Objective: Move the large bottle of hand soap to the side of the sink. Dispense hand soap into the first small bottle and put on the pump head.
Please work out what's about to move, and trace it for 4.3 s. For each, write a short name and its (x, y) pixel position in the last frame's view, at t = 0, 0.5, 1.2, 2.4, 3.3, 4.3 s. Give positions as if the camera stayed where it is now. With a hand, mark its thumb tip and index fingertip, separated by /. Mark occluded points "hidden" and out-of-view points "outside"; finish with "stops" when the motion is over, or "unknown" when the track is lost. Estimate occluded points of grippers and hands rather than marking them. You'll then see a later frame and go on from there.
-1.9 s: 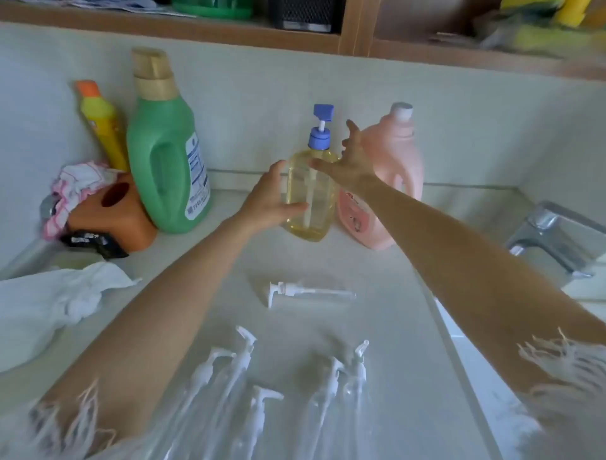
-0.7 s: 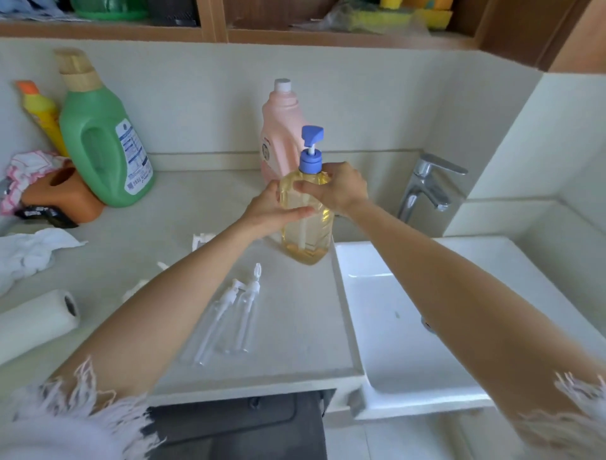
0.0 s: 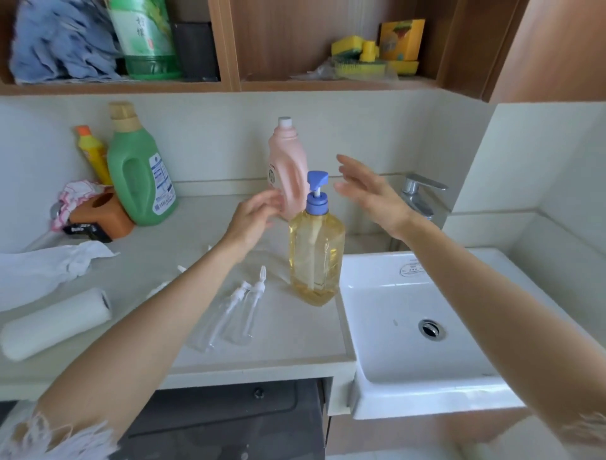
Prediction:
small clear plastic bottle: (249, 316) (249, 316) (249, 316) (280, 304) (303, 315) (359, 303)
white pump head with dip tube: (259, 287) (259, 287) (259, 287) (259, 269) (261, 272) (264, 294)
left hand: (277, 210)/(285, 193) (303, 176)/(313, 175) (246, 261)/(244, 252) (260, 263)/(261, 232) (262, 259)/(257, 243) (273, 279)/(261, 268)
right hand: (332, 186)/(334, 159) (320, 175)/(317, 177) (328, 225)/(320, 215) (282, 281)/(258, 303) (298, 301)/(292, 306) (374, 306)/(367, 310)

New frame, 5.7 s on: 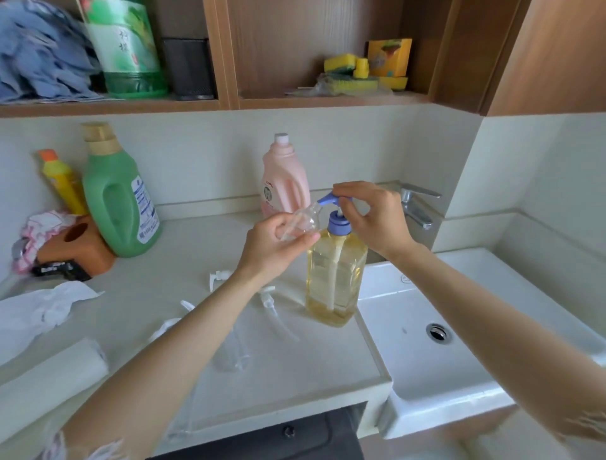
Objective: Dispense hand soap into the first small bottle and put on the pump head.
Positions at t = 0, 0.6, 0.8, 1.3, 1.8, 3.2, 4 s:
small clear plastic bottle: (296, 226) (301, 227) (302, 237) (305, 232) (305, 248) (313, 253) (308, 254)
left hand: (320, 233)/(309, 227) (318, 230)/(305, 224) (322, 238)/(305, 231) (332, 228)/(313, 217) (313, 230)/(310, 232) (319, 227)/(329, 236) (316, 230)/(326, 236)
right hand: (348, 195)/(338, 190) (351, 198)/(335, 193) (353, 211)/(335, 202) (354, 199)/(332, 198) (355, 216)/(331, 209) (358, 197)/(333, 198) (360, 198)/(333, 195)

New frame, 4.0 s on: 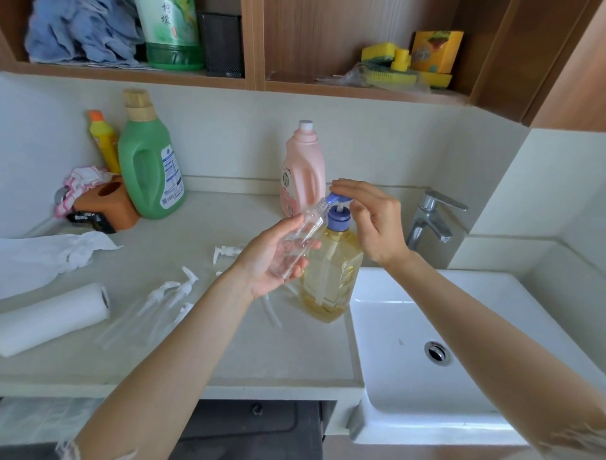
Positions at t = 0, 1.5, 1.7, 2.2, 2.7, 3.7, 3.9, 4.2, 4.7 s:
right hand: (360, 195)/(335, 189) (336, 211)/(330, 186) (347, 186)/(331, 186) (353, 209)/(327, 202) (355, 204)/(333, 197) (359, 216)/(334, 203) (360, 200)/(334, 194) stops

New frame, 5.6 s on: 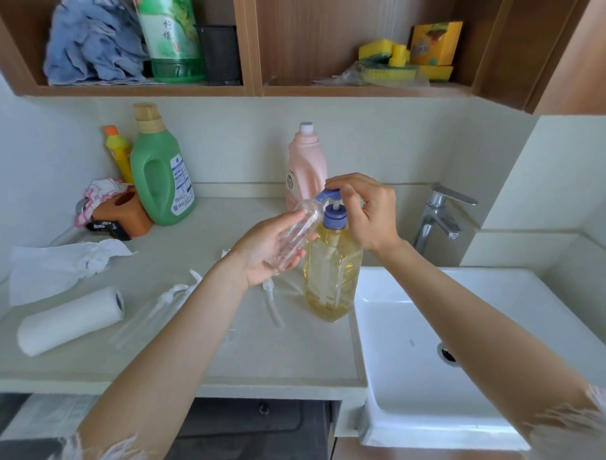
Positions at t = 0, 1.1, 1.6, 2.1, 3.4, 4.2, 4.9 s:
left hand: (306, 213)/(317, 222) (304, 216)/(314, 224) (303, 218)/(314, 227) (305, 223)/(308, 237) (312, 224)/(316, 231) (311, 218)/(321, 232) (296, 234)/(304, 221)
right hand: (351, 178)/(329, 187) (351, 192)/(330, 190) (343, 206)/(324, 195) (347, 209)/(326, 199) (342, 186)/(325, 189) (347, 195)/(327, 192) (350, 210)/(329, 201)

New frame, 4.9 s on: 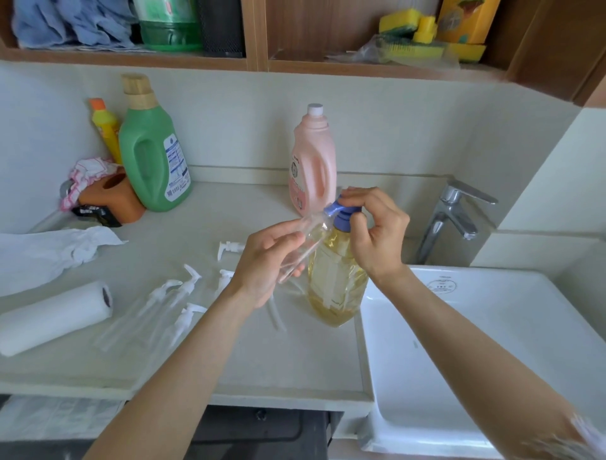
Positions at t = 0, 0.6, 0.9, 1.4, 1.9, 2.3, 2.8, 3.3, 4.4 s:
small clear plastic bottle: (302, 246) (301, 247) (298, 250) (269, 263) (301, 212) (305, 184) (327, 192) (303, 247) (308, 246)
left hand: (304, 237)/(313, 221) (292, 224)/(324, 232) (294, 226)/(318, 234) (266, 238)/(293, 252) (288, 241)/(335, 241) (328, 247)/(289, 203) (346, 252)/(313, 218) (322, 269)/(316, 256) (328, 256)/(323, 253)
right hand: (366, 211)/(343, 200) (363, 198)/(340, 195) (362, 218)/(338, 199) (332, 215)/(322, 207) (300, 165)/(280, 186) (325, 142)/(304, 130) (328, 161)/(315, 137) (368, 182)/(349, 178) (364, 221)/(338, 203)

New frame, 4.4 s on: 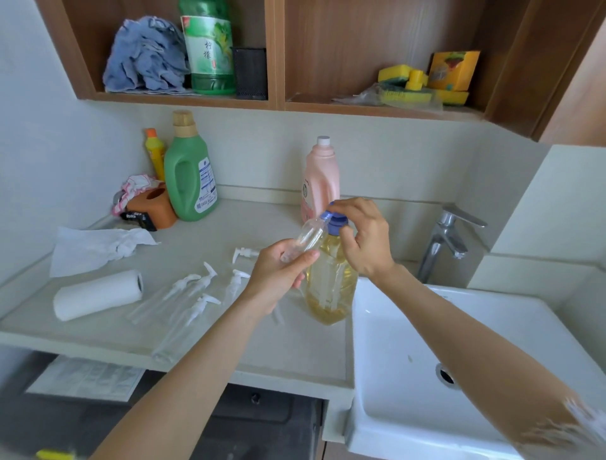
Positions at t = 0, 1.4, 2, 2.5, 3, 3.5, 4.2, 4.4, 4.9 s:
small clear plastic bottle: (301, 243) (298, 234) (297, 229) (298, 232) (300, 235) (300, 228) (297, 231) (296, 228) (298, 236)
left hand: (317, 251)/(313, 249) (311, 239)/(302, 232) (312, 237)/(306, 228) (313, 239)/(307, 230) (313, 245)/(301, 229) (315, 238)/(306, 228) (312, 240)/(301, 225) (310, 236)/(302, 223) (312, 244)/(304, 234)
right hand: (346, 224)/(328, 211) (342, 221)/(326, 208) (347, 204)/(333, 199) (352, 204)/(332, 202) (347, 210)/(329, 208) (343, 197)/(329, 198) (341, 210)/(327, 205) (341, 189)/(325, 195) (342, 215)/(327, 213)

